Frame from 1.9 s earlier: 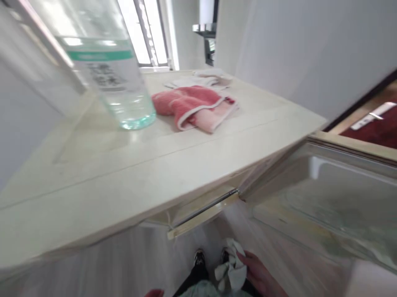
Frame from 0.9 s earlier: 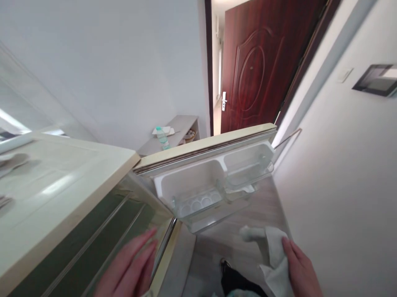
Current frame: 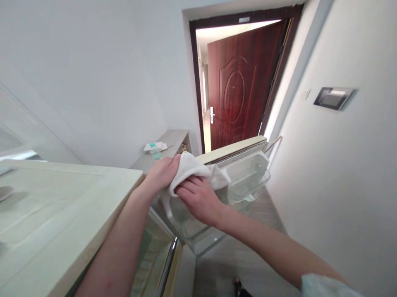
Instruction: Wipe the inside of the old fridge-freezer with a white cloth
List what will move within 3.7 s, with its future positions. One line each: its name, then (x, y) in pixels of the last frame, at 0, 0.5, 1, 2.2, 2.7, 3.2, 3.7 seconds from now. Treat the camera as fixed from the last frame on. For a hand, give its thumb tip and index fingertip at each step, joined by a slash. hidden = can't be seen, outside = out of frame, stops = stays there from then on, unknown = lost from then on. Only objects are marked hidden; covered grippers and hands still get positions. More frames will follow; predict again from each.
white cloth: (194, 170) (198, 171) (198, 171) (279, 200) (272, 208) (265, 216) (272, 152)
cream fridge door with clear shelves: (218, 190) (217, 191) (215, 197) (204, 204) (206, 207) (208, 209) (225, 196)
left hand: (180, 156)/(178, 170) (189, 161)/(185, 174) (189, 161)/(183, 177) (188, 168)/(180, 174) unknown
right hand: (178, 197)/(174, 194) (183, 190)/(184, 190) (184, 195)/(185, 194) (267, 178)/(265, 179) unknown

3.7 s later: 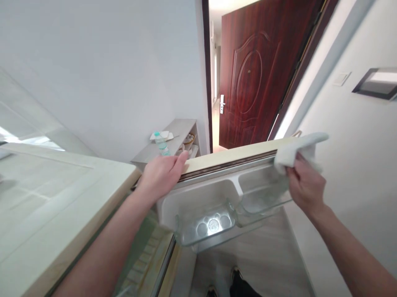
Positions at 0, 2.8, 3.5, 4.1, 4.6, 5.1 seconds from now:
white cloth: (297, 150) hidden (202, 191) (204, 203) (195, 197) (192, 206)
cream fridge door with clear shelves: (231, 191) (224, 187) (227, 189) (227, 193) (227, 193) (231, 196)
left hand: (186, 153)/(181, 174) (193, 167)/(186, 169) (193, 168)/(189, 165) (192, 168)/(189, 163) stops

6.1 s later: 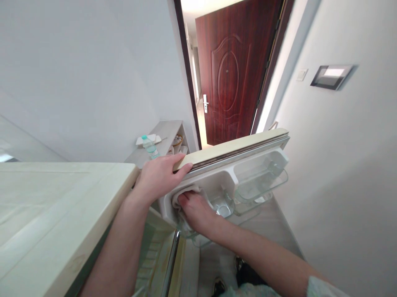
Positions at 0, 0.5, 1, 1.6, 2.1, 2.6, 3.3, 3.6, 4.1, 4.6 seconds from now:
white cloth: (185, 200) (198, 205) (205, 194) (209, 185) (219, 184) (200, 200) (209, 202) (204, 200) (214, 195) (242, 224)
right hand: (183, 204)/(178, 202) (201, 194)/(196, 193) (213, 185)/(211, 180) (206, 191)/(213, 177) (217, 196)/(221, 179) (188, 216)/(186, 213) (215, 210)/(211, 215) (203, 218)/(197, 222) (218, 206)/(216, 210) (242, 204)/(239, 206)

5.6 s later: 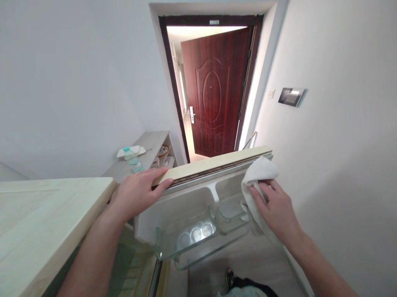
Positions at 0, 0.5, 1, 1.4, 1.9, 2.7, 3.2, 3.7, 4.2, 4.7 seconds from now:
white cloth: (257, 183) (243, 209) (253, 194) (261, 181) (244, 184) (232, 195) (232, 197) (284, 196) (272, 205) (239, 210)
cream fridge door with clear shelves: (206, 202) (205, 203) (205, 201) (204, 201) (206, 202) (207, 204) (206, 203) (206, 202) (204, 199) (198, 194)
left hand: (168, 178)/(167, 173) (173, 180)/(167, 173) (173, 179)/(167, 173) (172, 179)/(166, 172) (172, 179)/(166, 172) (173, 180)/(166, 173) (173, 179)/(166, 173) (172, 180)/(165, 174) (171, 179)/(163, 173) (168, 176)/(156, 170)
right hand: (248, 190)/(248, 191) (236, 187)/(231, 190) unknown

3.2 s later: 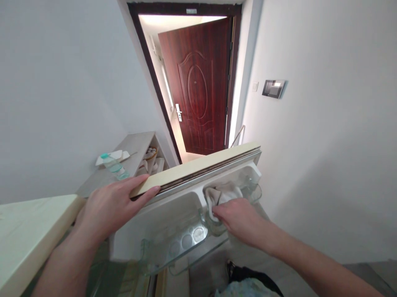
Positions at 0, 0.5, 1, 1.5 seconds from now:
white cloth: (221, 196) (271, 189) (261, 198) (230, 207)
cream fridge door with clear shelves: (194, 206) (193, 205) (192, 202) (185, 197)
left hand: (154, 186)/(147, 180) (153, 187)/(146, 180) (152, 186)/(144, 180) (149, 183)/(137, 177)
right hand: (221, 212)/(223, 217) (284, 186)/(280, 179) (249, 204)/(250, 202) (235, 211)/(231, 210)

